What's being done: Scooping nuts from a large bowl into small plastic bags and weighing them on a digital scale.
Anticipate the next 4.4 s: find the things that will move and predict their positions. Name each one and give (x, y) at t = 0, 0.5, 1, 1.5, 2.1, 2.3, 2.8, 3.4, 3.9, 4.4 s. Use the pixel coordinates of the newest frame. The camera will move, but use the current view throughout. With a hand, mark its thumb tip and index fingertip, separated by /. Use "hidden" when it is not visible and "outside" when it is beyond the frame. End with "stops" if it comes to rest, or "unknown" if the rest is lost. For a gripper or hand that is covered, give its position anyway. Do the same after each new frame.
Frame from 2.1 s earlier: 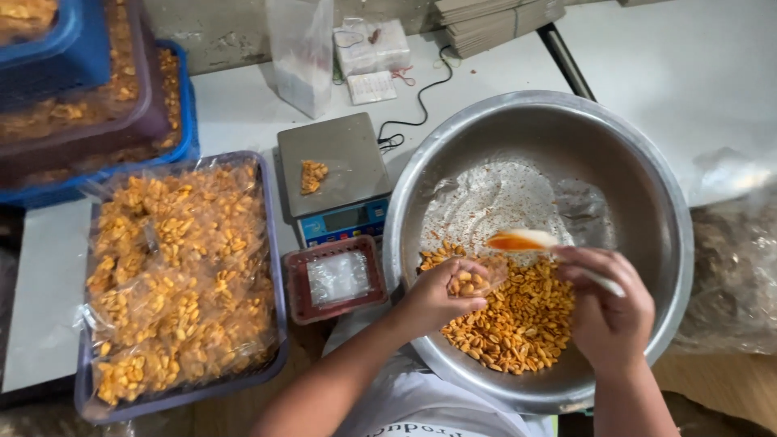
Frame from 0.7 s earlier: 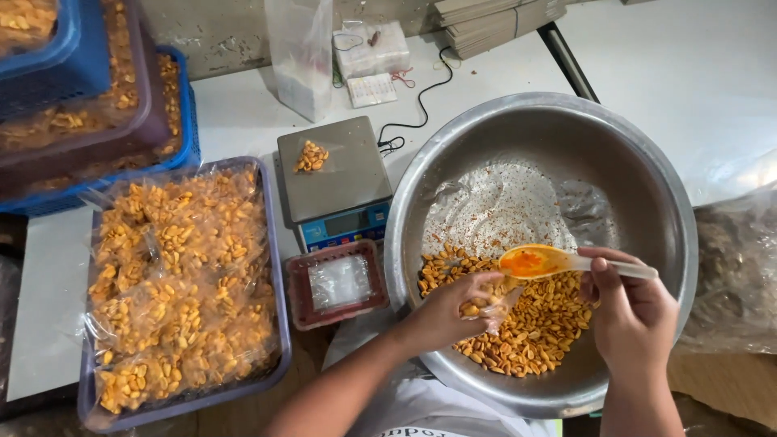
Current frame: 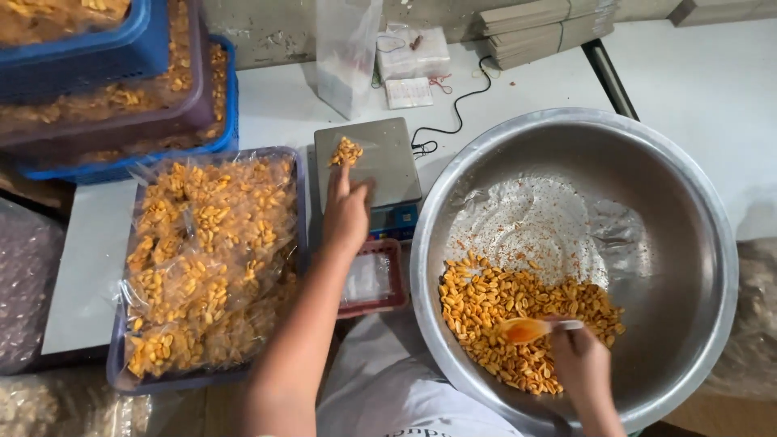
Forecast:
white plastic spoon: (538, 329) (544, 325) (531, 323) (536, 323) (536, 319) (534, 320) (534, 321) (576, 308) (526, 335) (552, 308)
small plastic nut bag: (406, 225) (353, 181) stops
small plastic nut bag: (348, 152) (320, 164) (136, 221) (149, 224) hidden hidden hidden hidden hidden hidden
left hand: (366, 188)/(367, 170) (316, 165)/(306, 149) (102, 218)/(94, 207) (202, 251)/(179, 235) (132, 293)/(89, 288) (120, 303)/(124, 301) (160, 305)/(143, 281) (366, 302)/(374, 270) (371, 297)/(363, 265) (365, 287)/(366, 267)
right hand: (563, 328)/(548, 324) (563, 317)/(554, 322) (548, 315)/(539, 317) (552, 313)/(541, 316) (549, 308)/(540, 311) (550, 311)/(541, 314) (551, 313)/(542, 315) (600, 308)/(601, 304) (535, 331)/(529, 347) (562, 304)/(552, 301)

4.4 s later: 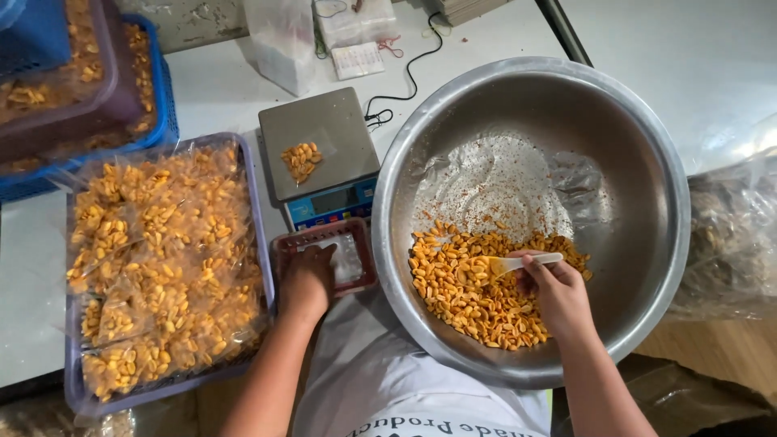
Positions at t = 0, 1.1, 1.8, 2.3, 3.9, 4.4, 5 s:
white plastic spoon: (517, 262) (550, 223) (480, 264) (477, 261) (523, 297) (525, 288) (527, 278)
small plastic nut bag: (305, 159) (305, 159) (305, 159) (305, 159) (313, 154) (170, 243) (116, 316)
small plastic nut bag: hidden (475, 265) (455, 238) (439, 236) (297, 132) (286, 138) (286, 138)
left hand: (335, 266)/(334, 247) (478, 287)/(475, 274) (457, 242)/(457, 244) (451, 241)/(447, 233) (336, 145)/(322, 131) (160, 240)/(158, 234) (135, 307)/(107, 313)
right hand: (527, 257)/(517, 255) (575, 229)/(561, 220) (503, 255)/(496, 261) (482, 253)/(482, 266) (543, 290)/(532, 291) unknown

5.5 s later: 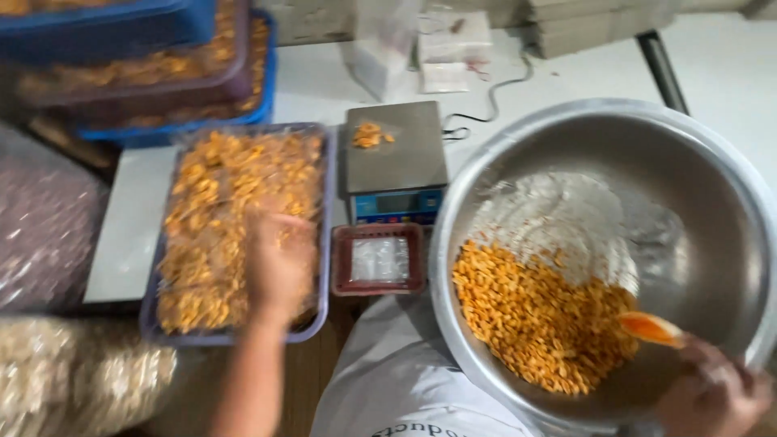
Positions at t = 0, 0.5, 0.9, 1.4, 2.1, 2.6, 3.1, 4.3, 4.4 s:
white plastic spoon: (670, 335) (716, 354) (699, 359) (721, 377) (621, 349) (594, 320) (586, 292) (570, 332) (573, 325)
large steel bowl of nuts: (605, 267) (647, 228) (608, 244) (616, 249) (617, 261) stops
left hand: (300, 235)/(296, 232) (482, 243)/(479, 221) (446, 207)/(435, 185) (429, 232)/(418, 214) (379, 270)/(393, 259) (368, 283)/(384, 247) (386, 241)/(392, 238) (386, 165)/(386, 149) (393, 148)/(374, 122)
right hand: (699, 357)/(691, 355) (749, 373)/(741, 368) (740, 380)/(736, 379) (770, 400)/(758, 392) (638, 353)/(628, 346) (625, 316)/(614, 315) (617, 288)/(603, 284) (587, 326)/(578, 328) (595, 323)/(583, 322)

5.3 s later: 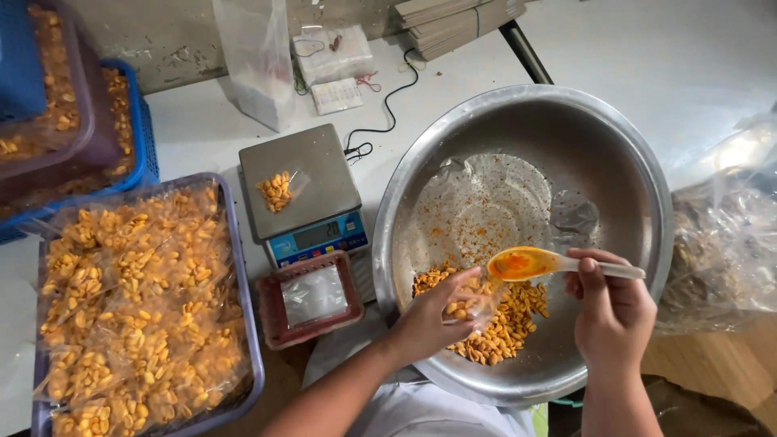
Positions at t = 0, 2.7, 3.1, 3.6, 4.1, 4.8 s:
white plastic spoon: (556, 263) hidden (514, 289) (513, 264) (535, 265) (490, 307)
small plastic nut bag: hidden hidden hidden (385, 278) (472, 291) (305, 211)
left hand: (475, 330)/(479, 269) (193, 305)/(168, 286) (327, 303)/(333, 292) (388, 280)/(393, 283) (480, 311)/(481, 296) (305, 207)/(304, 190)

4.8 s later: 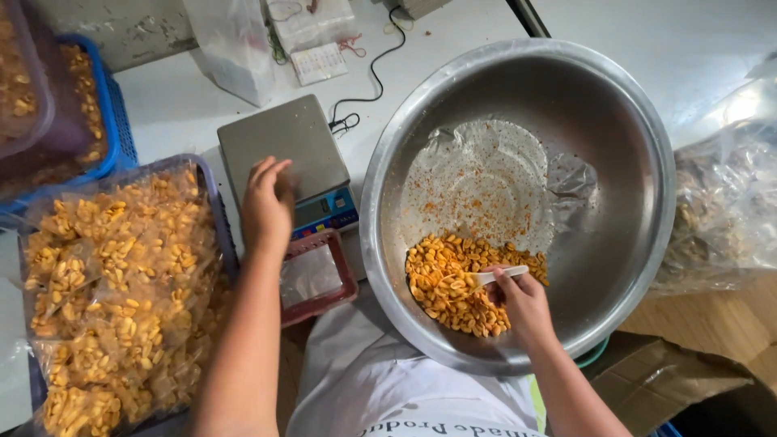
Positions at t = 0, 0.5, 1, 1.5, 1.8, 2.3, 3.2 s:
white plastic spoon: (486, 278) (497, 248) (508, 227) (528, 227) (563, 223) (516, 246) (530, 229)
small plastic nut bag: (287, 188) (258, 181) (258, 181) (258, 181) (258, 181) (280, 199) (438, 272)
small plastic nut bag: hidden hidden (403, 267) (463, 266) (374, 198) (262, 145) (262, 145)
left hand: (289, 184)/(286, 166) (316, 285)/(310, 265) (411, 266)/(416, 266) (473, 287)/(474, 257) (362, 190)/(378, 193) (284, 186)/(283, 180) (426, 264)/(442, 260)
right hand: (500, 271)/(490, 273) (519, 240)/(509, 238) (538, 217)/(523, 220) (557, 219)/(543, 217) (594, 216)/(587, 214) (541, 242)/(534, 239) (554, 238)/(549, 231)

